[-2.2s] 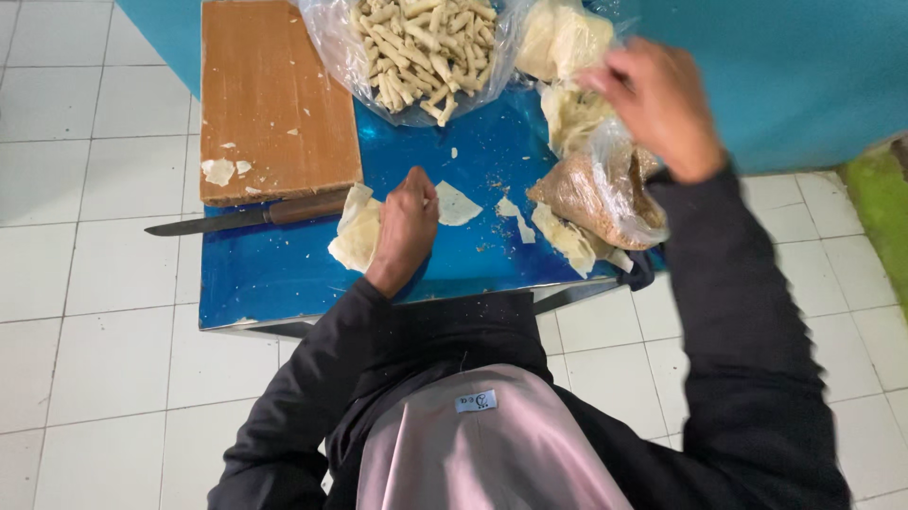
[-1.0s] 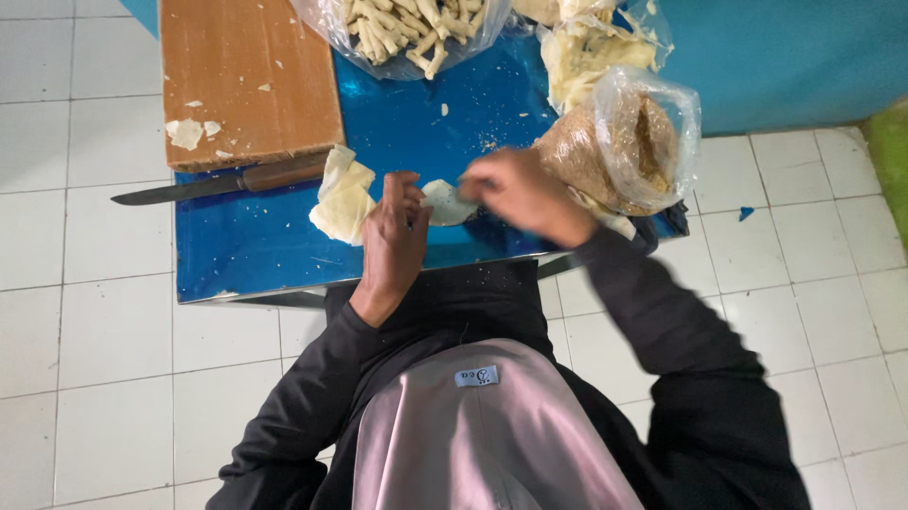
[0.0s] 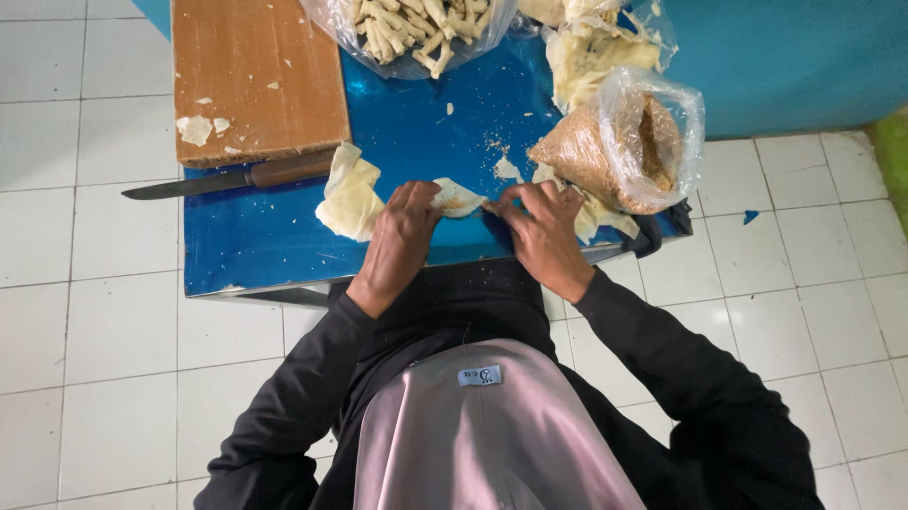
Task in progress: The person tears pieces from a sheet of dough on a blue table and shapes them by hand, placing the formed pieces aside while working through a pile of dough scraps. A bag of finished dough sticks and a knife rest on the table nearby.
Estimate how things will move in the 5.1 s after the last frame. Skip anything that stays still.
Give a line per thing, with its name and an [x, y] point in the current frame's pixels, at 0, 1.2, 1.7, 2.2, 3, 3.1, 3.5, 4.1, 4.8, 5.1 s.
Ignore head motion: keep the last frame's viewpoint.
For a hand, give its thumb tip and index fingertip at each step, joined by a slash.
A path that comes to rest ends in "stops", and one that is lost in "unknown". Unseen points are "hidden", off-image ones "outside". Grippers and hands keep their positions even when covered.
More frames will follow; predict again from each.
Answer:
thin pale dough wrapper: [457, 198] [449, 203] [450, 202] [455, 197] [441, 184] [426, 186] hidden hidden hidden hidden
stack of pale yellow dough wrappers: [348, 207] [348, 207] [348, 207] [348, 207] [348, 207] [348, 207] [356, 206] [375, 195] [423, 167] [426, 172]
torn translucent dough scrap: hidden hidden hidden hidden hidden hidden hidden hidden [447, 161] [472, 172]
left hand: [437, 213]/[435, 190] [445, 224]/[440, 214] [443, 207]/[441, 201] [447, 202]/[440, 197] [381, 183]/[386, 162] [340, 185]/[338, 169] [334, 209]/[323, 202] [373, 198]/[343, 168] [428, 172]/[425, 159] [421, 169]/[422, 155]
right hand: [508, 221]/[494, 211] [454, 217]/[459, 208] [451, 211]/[462, 205] [461, 204]/[466, 197] [458, 197]/[451, 184] [442, 189]/[437, 177] [361, 206]/[360, 190] [401, 178]/[392, 184] [469, 166]/[464, 161] [499, 158]/[485, 152]

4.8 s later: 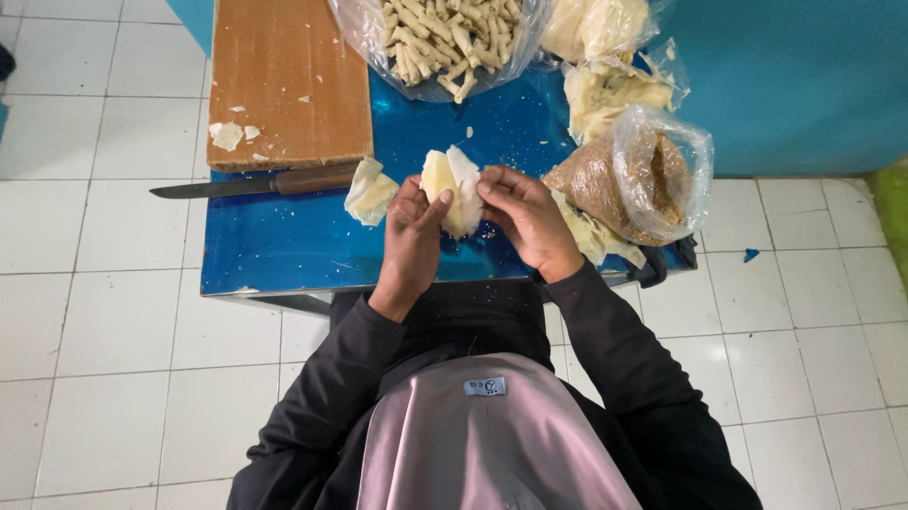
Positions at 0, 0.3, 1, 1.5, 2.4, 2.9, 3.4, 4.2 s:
stack of pale yellow dough wrappers: [443, 186] [446, 191] [462, 188] [439, 199] [424, 208] [428, 209] [418, 211] [383, 222]
torn translucent dough scrap: [467, 181] [489, 193] [531, 209] [566, 222] stops
left hand: [447, 190]/[444, 178] [440, 187]/[441, 174] [442, 197]/[451, 174] [449, 195]/[437, 179] [403, 218]/[414, 185] [436, 216]/[428, 184] [443, 216]/[429, 184] [368, 223]/[372, 197]
right hand: [486, 187]/[481, 182] [515, 182]/[501, 175] [519, 219]/[517, 197] [475, 189]/[467, 193] [441, 234]/[441, 207] [458, 208]/[449, 208] [451, 212]/[447, 211] [458, 211]/[449, 198]

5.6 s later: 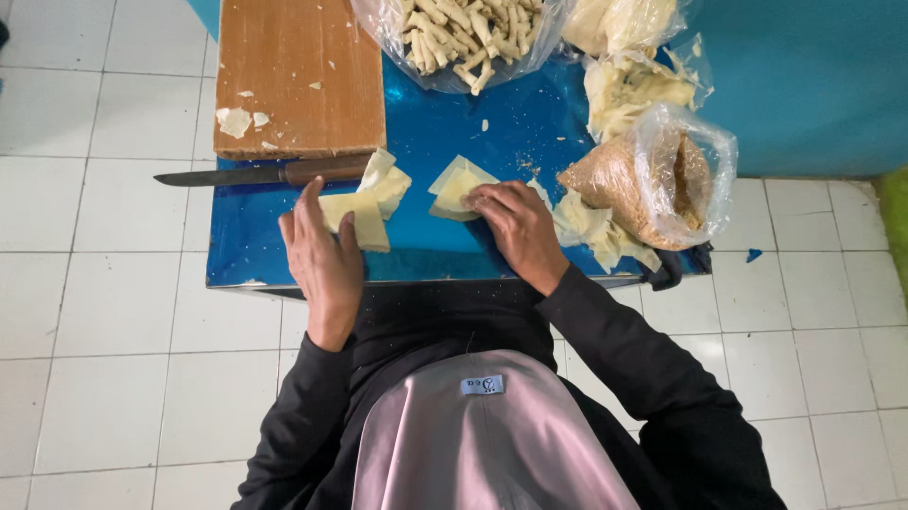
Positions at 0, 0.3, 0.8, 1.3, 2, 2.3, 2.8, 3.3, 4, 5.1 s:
left hand: [346, 217]/[315, 180] [436, 232]/[436, 198] [459, 218]/[454, 204] [458, 220]/[453, 202] [456, 221]/[450, 206] [456, 221]/[449, 205] [457, 217]/[436, 198] [453, 218]/[436, 190] [454, 231]/[450, 206] [452, 220]/[441, 198]
right hand: [481, 211]/[470, 202] [485, 221]/[467, 211] [648, 90]/[629, 87] [615, 111]/[628, 117] [612, 119]/[599, 119] [600, 135]/[605, 137] [597, 124]/[557, 126] [497, 190]/[466, 166] [510, 161]/[464, 137] [695, 177]/[667, 173]

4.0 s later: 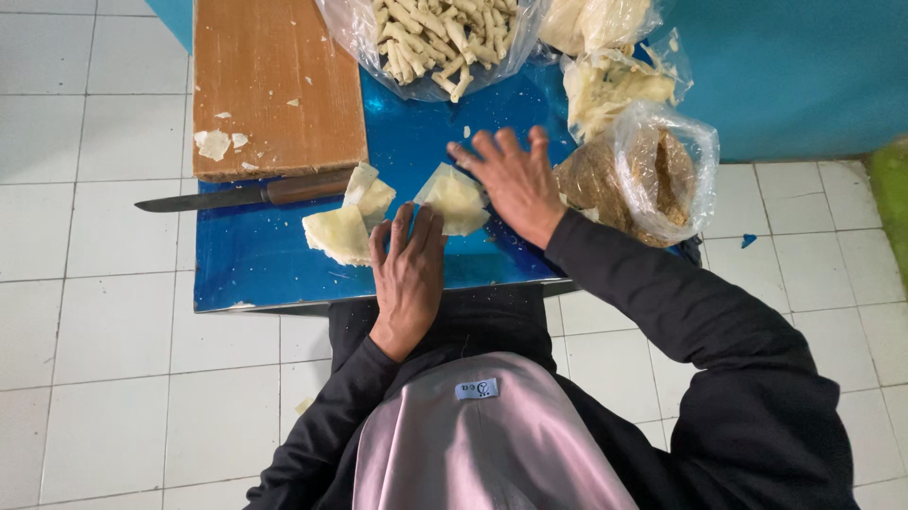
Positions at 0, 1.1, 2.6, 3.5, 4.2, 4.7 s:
left hand: [441, 239]/[436, 214] [438, 227]/[427, 207] [448, 231]/[445, 204] [444, 224]/[444, 215] [447, 222]/[445, 215] [442, 205]/[438, 207]
right hand: [495, 165]/[447, 144] [680, 170]/[652, 168] [499, 236]/[478, 214] [469, 222]/[468, 213] [460, 218]/[462, 206] [460, 206]/[463, 200]

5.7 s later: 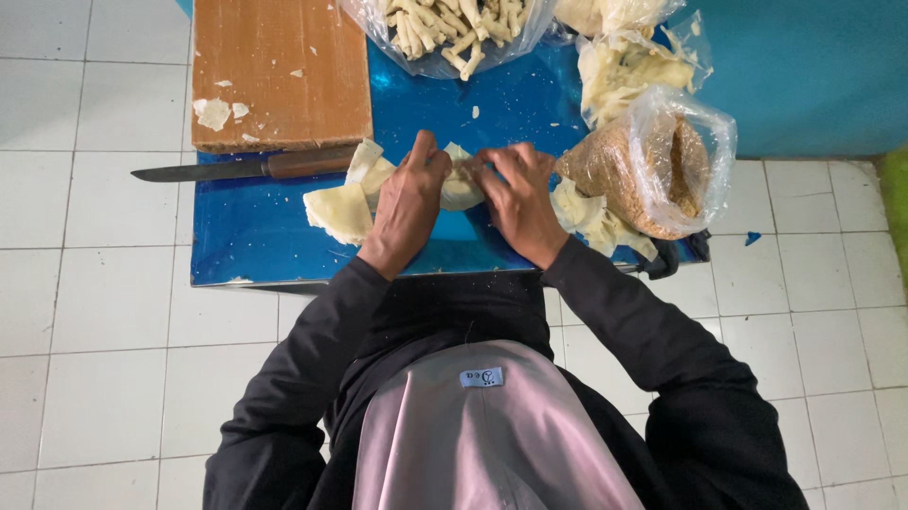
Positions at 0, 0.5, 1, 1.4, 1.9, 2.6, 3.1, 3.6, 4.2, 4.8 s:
thin pale dough wrapper: hidden [454, 189] [462, 174] [464, 174] [460, 175] [459, 175] [463, 167] stops
left hand: [434, 173]/[442, 164] [435, 189]/[421, 180] [430, 183]/[422, 180] [444, 190]/[434, 175] [439, 189]/[427, 166] [454, 214]/[448, 174] [446, 191]/[451, 177] [453, 202]/[453, 186] [457, 189]/[451, 183] [449, 174]/[446, 172]
right hand: [486, 189]/[469, 172] [456, 169]/[450, 154] outside [679, 182]/[672, 179] [677, 169]/[679, 171] [491, 200]/[464, 185] [517, 208]/[498, 195] [468, 183]/[476, 178] [461, 187]/[464, 177] [458, 176]/[462, 167]

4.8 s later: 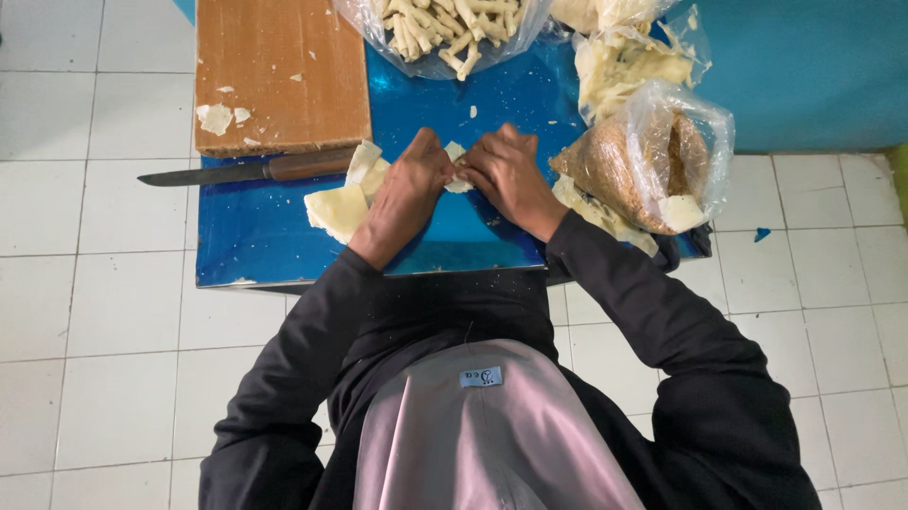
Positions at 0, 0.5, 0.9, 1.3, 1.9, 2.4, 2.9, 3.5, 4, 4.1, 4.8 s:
thin pale dough wrapper: hidden hidden [459, 175] [463, 174] [478, 162] [447, 202] [455, 203] [459, 198] [465, 197] stops
left hand: [449, 174]/[446, 173] [449, 169]/[445, 162] [439, 181]/[428, 165] [429, 172]/[425, 165] [465, 156]/[458, 156] [417, 201]/[409, 193] [429, 203]/[417, 180] [435, 205]/[426, 173] [457, 205]/[441, 171] [458, 211]/[445, 175] [464, 227]/[479, 200]
right hand: [458, 177]/[462, 167] [483, 178]/[464, 161] [475, 166]/[455, 143] [477, 163]/[471, 153] [691, 163]/[673, 165] [695, 174]/[656, 174] [517, 171]/[519, 172] [470, 210]/[471, 201] [504, 224]/[469, 212] [504, 225]/[472, 206] [496, 201]/[502, 193]

